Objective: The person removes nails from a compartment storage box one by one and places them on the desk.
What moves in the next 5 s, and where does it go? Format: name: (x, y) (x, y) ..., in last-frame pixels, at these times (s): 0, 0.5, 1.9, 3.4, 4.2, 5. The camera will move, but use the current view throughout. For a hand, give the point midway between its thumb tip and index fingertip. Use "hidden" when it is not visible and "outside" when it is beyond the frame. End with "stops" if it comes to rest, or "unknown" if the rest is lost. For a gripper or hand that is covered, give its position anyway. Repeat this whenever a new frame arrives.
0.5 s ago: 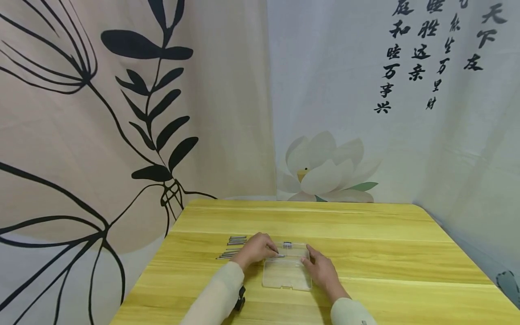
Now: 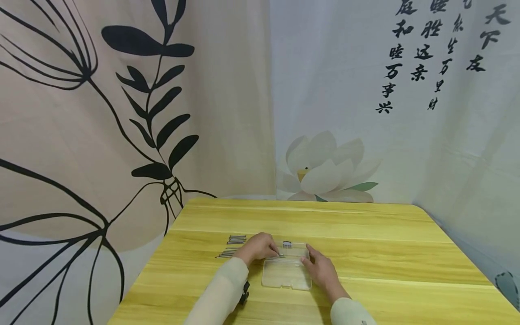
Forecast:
thin silver nail: (278, 255) (278, 255) (282, 242) (256, 242) (234, 250) (232, 254)
left hand: (274, 256) (274, 256) (276, 245) (249, 241) (228, 249) (223, 257)

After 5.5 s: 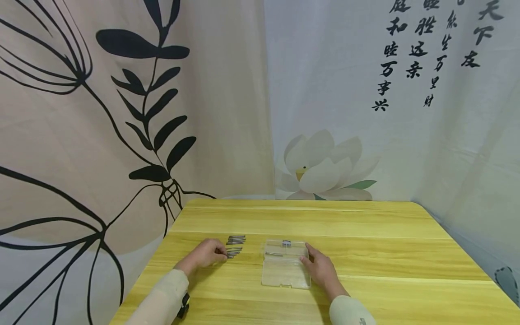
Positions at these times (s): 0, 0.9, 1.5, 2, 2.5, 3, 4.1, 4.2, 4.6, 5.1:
thin silver nail: (275, 255) (275, 255) (275, 255) (275, 255) (276, 256) (274, 255) (278, 250) (278, 247) (270, 237) (254, 237)
left hand: (223, 257) (256, 245) (269, 250) (272, 253) (272, 255) (272, 256) (275, 250) (275, 248) (267, 238) (249, 238)

